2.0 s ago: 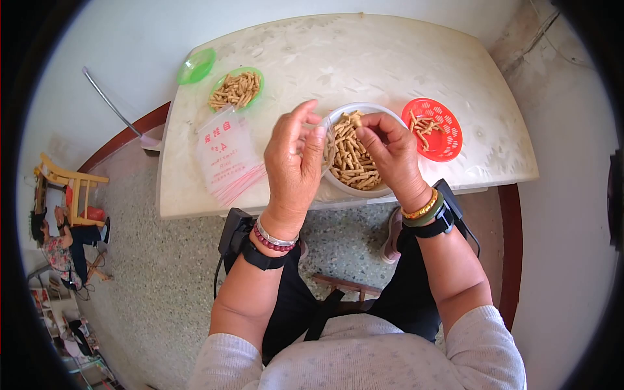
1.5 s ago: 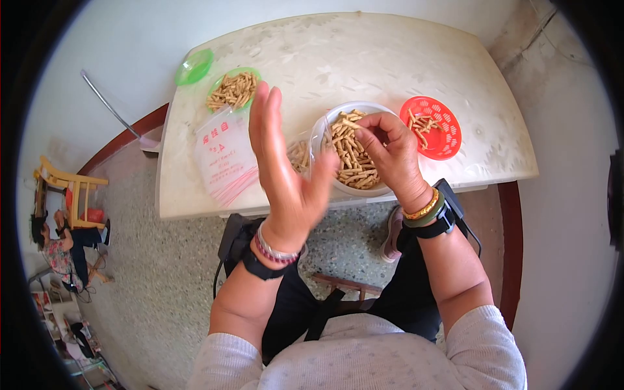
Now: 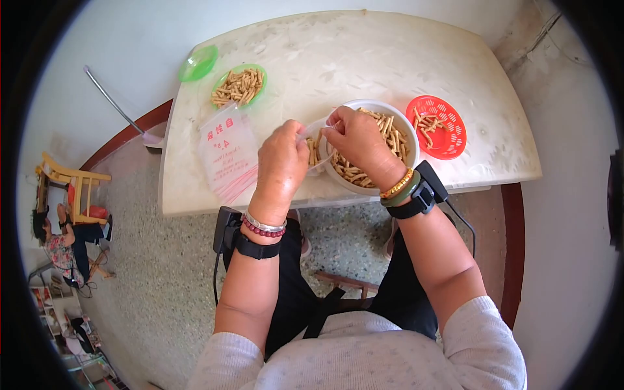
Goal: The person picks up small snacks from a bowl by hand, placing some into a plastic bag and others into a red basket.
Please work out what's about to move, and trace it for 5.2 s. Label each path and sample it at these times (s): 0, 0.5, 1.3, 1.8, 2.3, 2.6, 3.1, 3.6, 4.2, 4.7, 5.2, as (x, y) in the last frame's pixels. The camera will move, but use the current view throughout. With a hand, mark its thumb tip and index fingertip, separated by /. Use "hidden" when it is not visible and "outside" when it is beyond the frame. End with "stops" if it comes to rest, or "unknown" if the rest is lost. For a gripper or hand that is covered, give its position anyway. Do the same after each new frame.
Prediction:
clear zip bag with snack sticks: (313, 150) (308, 136) (308, 142) (308, 142) (308, 142) (308, 142) (324, 138) (311, 143) (298, 141) (303, 139) (306, 144)
tan snack stick: hidden hidden hidden hidden (373, 148) (374, 147) (377, 120) hidden hidden hidden hidden
left hand: (301, 139)/(298, 131) (289, 125)/(289, 120) (366, 172)/(374, 167) (370, 183)/(372, 181) (361, 150)/(362, 144) (364, 154)/(366, 158) (314, 131)/(307, 126) (293, 143)/(291, 138) (337, 155)/(335, 138) (347, 156)/(347, 140) (365, 158)/(363, 146)
right hand: (327, 130)/(336, 122) (334, 114)/(336, 108) (394, 149)/(392, 148) (388, 152)/(390, 148) (388, 142)/(377, 138) (385, 141)/(374, 133) (368, 133)/(369, 135) (322, 132)/(316, 121) (376, 150)/(376, 145) (373, 152)/(370, 149) (382, 136)/(374, 132)

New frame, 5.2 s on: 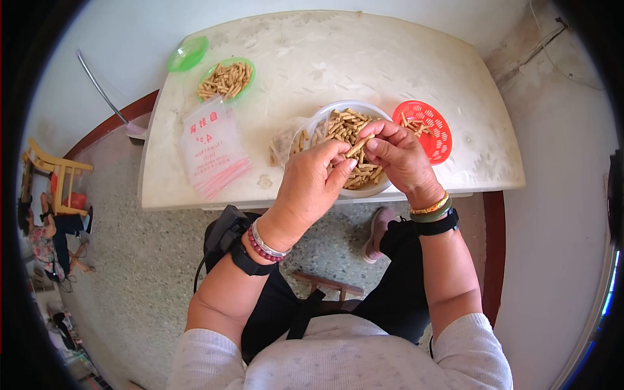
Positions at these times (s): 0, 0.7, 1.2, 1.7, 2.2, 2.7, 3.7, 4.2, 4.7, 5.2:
clear zip bag with snack sticks: (291, 142) (300, 145) (295, 141) (312, 140) (319, 132) (292, 144) (307, 147) (297, 143) (313, 139) (288, 129)
tan snack stick: (358, 146) (361, 121) hidden hidden hidden hidden hidden hidden hidden hidden
tan snack stick: hidden hidden hidden hidden hidden (356, 150) (358, 133) hidden hidden hidden
left hand: (350, 160)/(349, 147) (287, 129)/(279, 118) (277, 134)/(275, 123) (298, 132)/(298, 112) (314, 136)/(317, 121) (351, 156)/(355, 144) (305, 124)/(295, 118) (282, 132)/(279, 128) (300, 130)/(298, 120) (326, 143)/(327, 133)
right hand: (369, 139)/(362, 133) (361, 132)/(355, 127) (327, 128)/(317, 111) (387, 148)/(382, 146) (371, 148)/(365, 146) (368, 142)/(368, 137) (366, 128)/(366, 127) (346, 109)/(340, 104) (368, 162)/(367, 159) (355, 151)/(347, 149)

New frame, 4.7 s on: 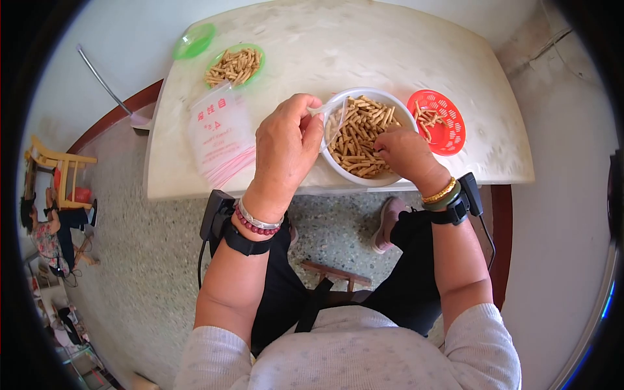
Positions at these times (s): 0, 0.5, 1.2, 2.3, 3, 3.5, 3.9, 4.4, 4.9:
clear zip bag with snack sticks: (330, 125) (302, 115) (304, 126) (307, 129) (308, 125) (327, 110) (333, 120) (308, 130) (308, 130)
tan snack stick: hidden (370, 133) (383, 125) (383, 116) (449, 111) (437, 119) hidden hidden hidden
left hand: (316, 116)/(315, 105) (345, 130)/(346, 119) (367, 140)/(365, 125) (380, 131)/(385, 140) (367, 143)/(370, 133) (356, 132)/(361, 122) (342, 119)/(345, 109) (359, 142)/(365, 138) (365, 199)/(369, 179)
right hand: (383, 150)/(381, 148) (372, 139)/(364, 136) (385, 134)/(382, 120) (387, 124)/(370, 123) (450, 113)/(452, 115) (443, 127)/(444, 125) (419, 111)/(419, 105) (348, 118)/(342, 107) (368, 130)/(362, 127)

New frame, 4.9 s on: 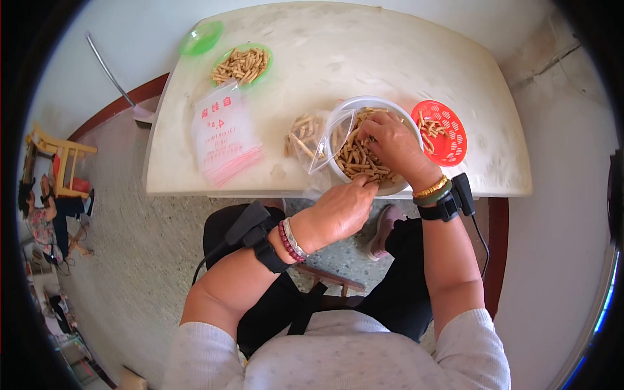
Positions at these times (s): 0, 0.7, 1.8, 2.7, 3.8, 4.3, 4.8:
clear zip bag with snack sticks: (312, 138) (310, 135) (312, 133) (313, 133) (313, 130) (311, 125) (311, 124)
tan snack stick: hidden (392, 131) (377, 129) (455, 141) stops
tan snack stick: hidden hidden hidden hidden (390, 134) (375, 144) (375, 141)
left hand: (366, 206)/(371, 187) (372, 162)/(376, 147) (378, 140)/(381, 147) (361, 144)/(368, 140) (375, 140)/(378, 133) (364, 127)/(363, 138) (357, 123)/(358, 133)
right hand: (373, 138)/(367, 135) (388, 138)/(379, 125) (387, 139)/(370, 134) (447, 115)/(438, 111) (398, 130)/(383, 111) (395, 136)/(383, 125) (383, 152)/(378, 137)

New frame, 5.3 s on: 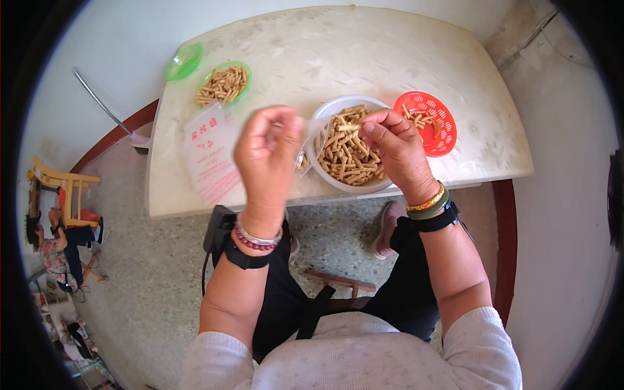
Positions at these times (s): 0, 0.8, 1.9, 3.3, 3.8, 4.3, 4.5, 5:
left hand: (298, 118)/(292, 113) (282, 126)/(283, 120) (291, 131)/(289, 112) (326, 136)/(327, 123) (304, 148)/(291, 127) (286, 129)/(283, 127) (280, 125)/(279, 124) (288, 128)/(286, 123)
right hand: (367, 125)/(363, 124) (301, 138)/(293, 134) (356, 131)/(357, 127) (363, 124)/(348, 131) (357, 130)/(358, 123) (354, 107)/(351, 102) (354, 122)/(353, 117) (336, 127)/(339, 125)

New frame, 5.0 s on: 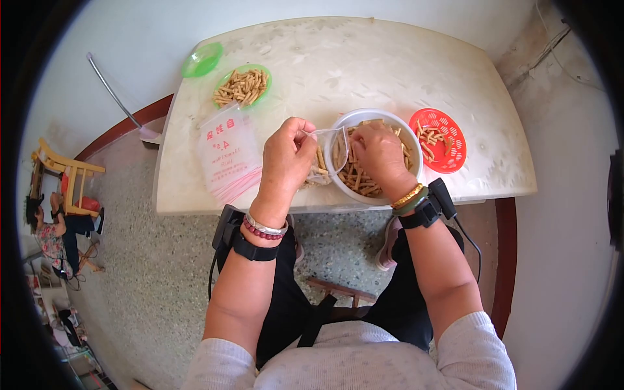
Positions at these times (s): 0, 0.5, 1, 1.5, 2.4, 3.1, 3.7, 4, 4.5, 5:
clear zip bag with snack sticks: (321, 159) hidden hidden hidden (349, 156) (345, 167) stops
tan snack stick: hidden (361, 139) (364, 141) (368, 135) (401, 120) (438, 112) (450, 132) hidden hidden hidden
left hand: (311, 136)/(310, 131) (349, 135)/(343, 131) (350, 135)/(344, 139) (350, 137)/(347, 137) (347, 139)/(343, 130) (346, 139)/(340, 131) (342, 139)/(339, 131) stops
right hand: (355, 139)/(358, 137) (365, 145)/(367, 136) (363, 152)/(370, 131) (366, 148)/(366, 138) (404, 122)/(399, 127) (438, 122)/(434, 121) (447, 135)/(448, 130) (421, 130)/(419, 124) (386, 161)/(389, 160) (387, 158)/(388, 159)

